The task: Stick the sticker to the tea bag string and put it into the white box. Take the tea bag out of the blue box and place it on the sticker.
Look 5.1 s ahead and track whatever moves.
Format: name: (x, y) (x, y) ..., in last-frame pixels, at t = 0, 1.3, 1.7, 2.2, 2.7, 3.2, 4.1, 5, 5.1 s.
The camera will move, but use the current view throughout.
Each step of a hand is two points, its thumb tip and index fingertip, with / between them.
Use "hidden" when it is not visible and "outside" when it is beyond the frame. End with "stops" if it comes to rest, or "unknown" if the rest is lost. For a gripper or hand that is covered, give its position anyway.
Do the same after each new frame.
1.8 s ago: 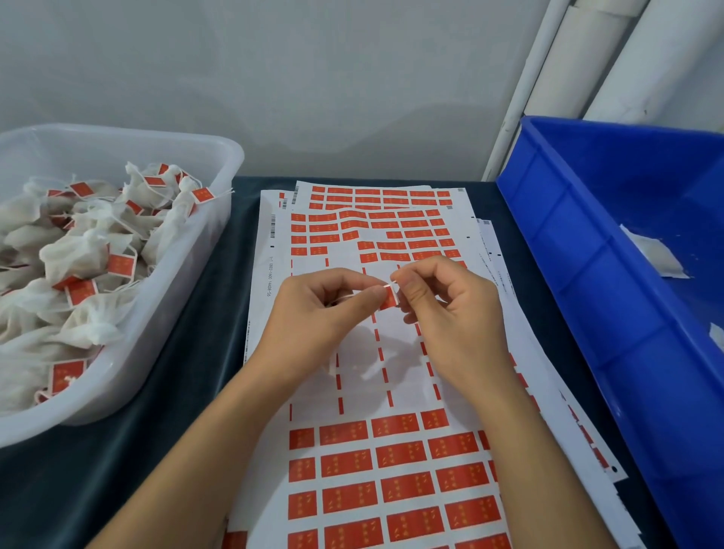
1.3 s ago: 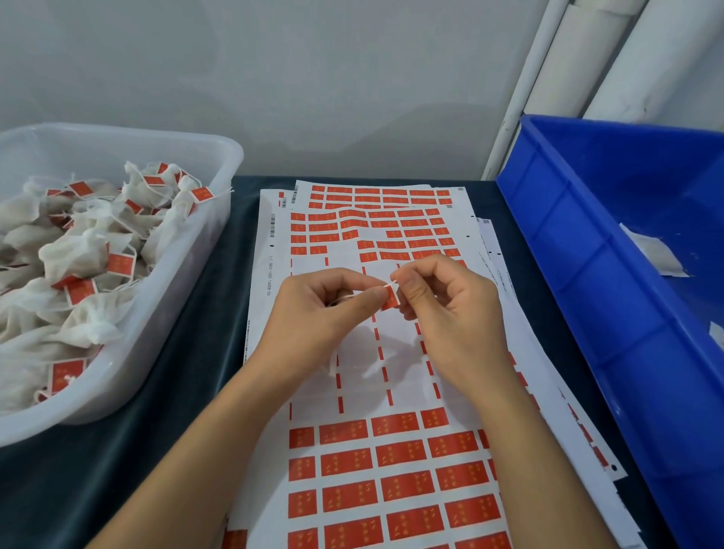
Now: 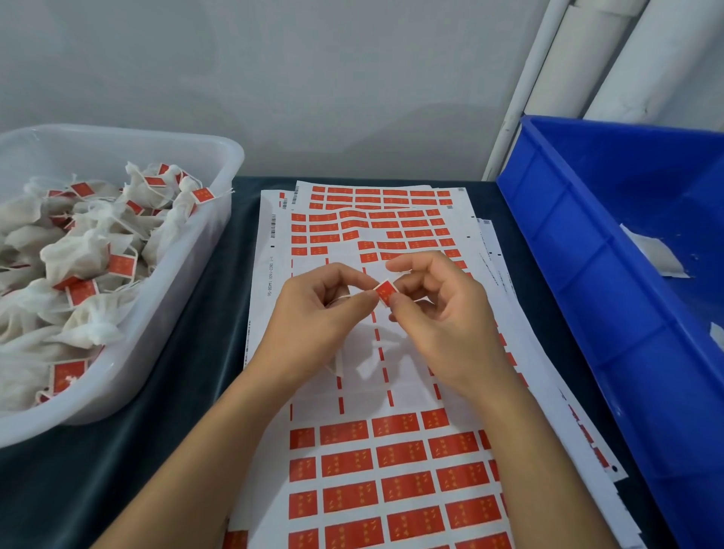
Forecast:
white tea bag with string: (337, 353) (338, 362) (342, 362) (346, 316) (351, 341) (139, 288) (148, 208) stops
red sticker tag: (386, 291) (392, 303) (390, 308) (391, 295) (356, 302) (295, 271) (174, 208) stops
left hand: (373, 287)/(378, 292) (379, 285)/(388, 297) (375, 292)/(386, 305) (378, 300)/(371, 292) (349, 315)/(345, 318) (103, 175)/(101, 178) (360, 281)/(365, 259) (422, 300)/(411, 287) (423, 301)/(410, 293)
right hand: (385, 293)/(389, 267) (394, 287)/(385, 289) (390, 295)/(382, 300) (392, 283)/(388, 285) (338, 303)/(340, 287) (140, 180)/(120, 129) (350, 292)/(327, 270) (643, 235)/(642, 241) (623, 254)/(628, 250)

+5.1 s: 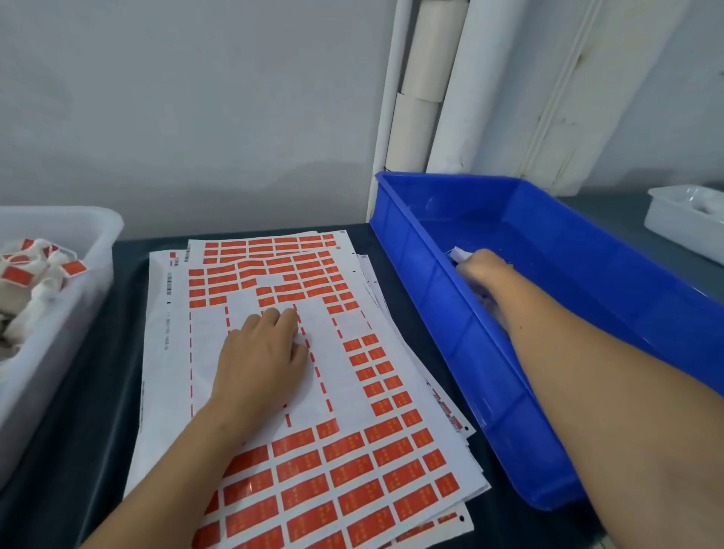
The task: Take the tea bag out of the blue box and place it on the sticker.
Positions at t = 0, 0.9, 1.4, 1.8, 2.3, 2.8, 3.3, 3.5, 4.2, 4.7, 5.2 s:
white tea bag with string: (460, 257) (457, 258) (458, 236) (354, 215) (267, 352) (268, 349) (273, 330) (272, 335) (253, 344) (265, 344) (264, 345)
left hand: (308, 331)/(298, 327) (304, 332)/(296, 329) (299, 332)/(295, 329) (289, 326)/(281, 303) (252, 322)/(259, 343) (254, 321)/(260, 347) (266, 322)/(276, 346) (278, 333)/(272, 348) (265, 319)/(267, 322) (286, 331)/(295, 338) (290, 346)/(292, 341)
right hand: (454, 270)/(461, 266) (468, 252)/(470, 256) (487, 229)/(471, 226) (368, 183)/(345, 175) (245, 312)/(233, 307) (249, 286)/(245, 292) (304, 245)/(293, 249) (291, 249)/(279, 256) (250, 311)/(245, 313) (258, 314)/(250, 315) (268, 310)/(260, 309)

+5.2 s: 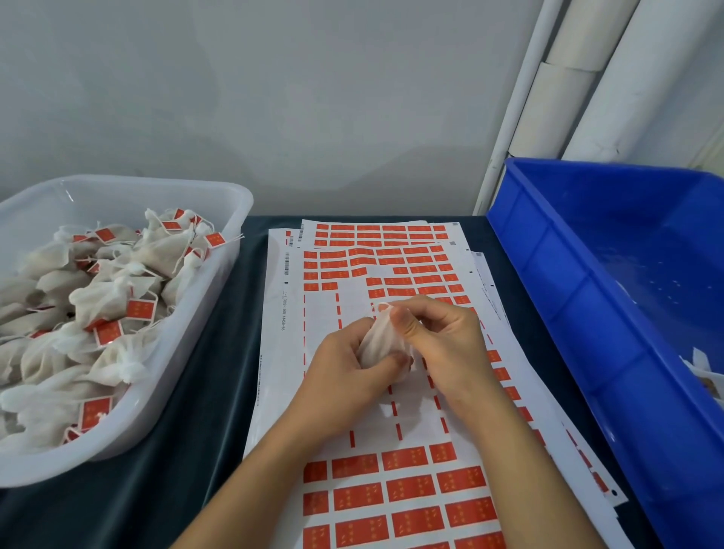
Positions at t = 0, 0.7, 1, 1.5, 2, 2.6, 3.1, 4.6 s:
white tea bag with string: (382, 343) (389, 353) (395, 348) (372, 340) (377, 344) (383, 341) (351, 317) (358, 333)
left hand: (407, 348)/(409, 343) (388, 320)/(412, 351) (401, 328)/(413, 359) (374, 318)/(394, 346) (379, 322)/(398, 345) (387, 322)/(406, 341) (351, 295)/(373, 286) (369, 318)/(372, 328)
right hand: (396, 308)/(383, 304) (405, 305)/(391, 309) (435, 289)/(413, 296) (446, 282)/(466, 250) (401, 301)/(393, 302) (419, 290)/(406, 298) (380, 324)/(377, 327) (378, 318)/(371, 324)

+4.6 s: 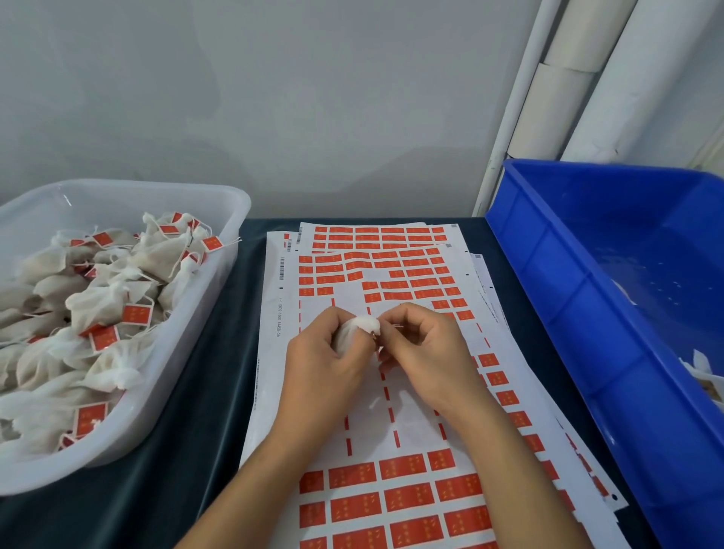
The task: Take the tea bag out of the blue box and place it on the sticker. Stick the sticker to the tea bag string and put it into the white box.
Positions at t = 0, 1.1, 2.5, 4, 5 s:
white tea bag with string: (355, 336) (362, 341) (361, 350) (365, 367) (346, 370)
left hand: (366, 321)/(370, 331) (376, 324)/(386, 345) (368, 317)/(375, 322) (376, 325)/(387, 346) (349, 317)/(362, 333)
right hand: (375, 322)/(368, 328) (379, 318)/(375, 314) (388, 316)/(387, 316) (394, 310)/(397, 311) (361, 280)/(383, 287)

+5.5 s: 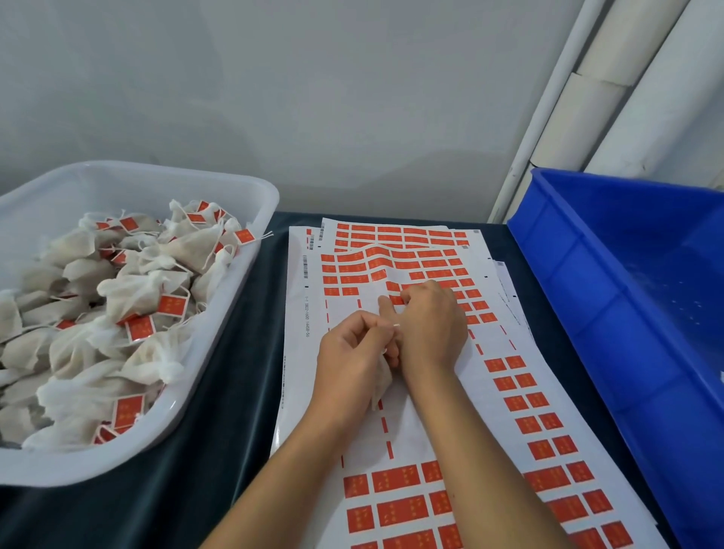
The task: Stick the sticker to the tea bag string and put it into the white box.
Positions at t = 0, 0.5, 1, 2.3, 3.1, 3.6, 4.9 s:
right hand: (385, 287)/(406, 291) (391, 275)/(406, 289) (385, 275)/(403, 286) (391, 265)/(398, 289) (382, 275)/(393, 294) (379, 275)/(392, 284) (384, 273)/(388, 292)

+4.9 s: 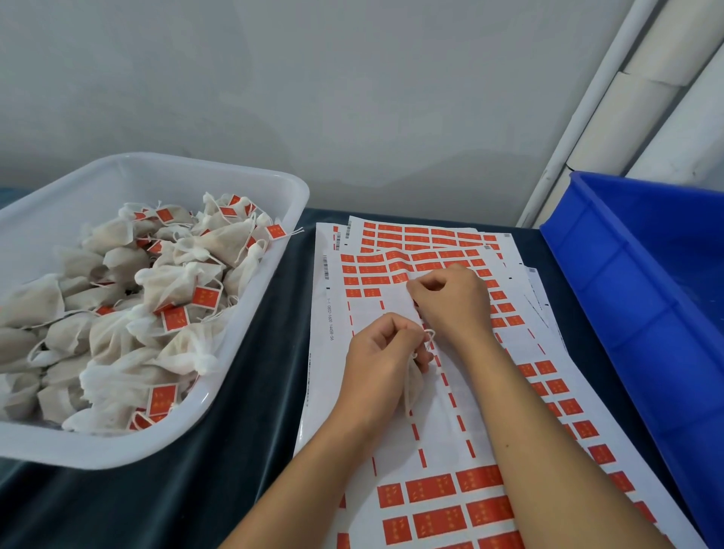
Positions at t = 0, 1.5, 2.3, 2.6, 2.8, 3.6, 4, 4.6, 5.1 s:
red sticker tag: (424, 283) (487, 274) (478, 318) (475, 317) (479, 317) (454, 316) (450, 317) (448, 315) (442, 316)
left hand: (418, 325)/(436, 342) (419, 324)/(432, 343) (412, 314)/(428, 327) (407, 312)/(424, 323) (405, 311)/(421, 321) (425, 316)/(435, 327) (440, 322)/(457, 334) (434, 319)/(453, 334) (432, 320)/(451, 334)
right hand: (412, 274)/(414, 293) (492, 272)/(487, 272) (487, 319)/(472, 320) (472, 324)/(470, 323) (478, 327)/(475, 320) (453, 327)/(450, 318) (454, 325)/(452, 315) (451, 326)/(451, 316) (448, 325)/(454, 315)

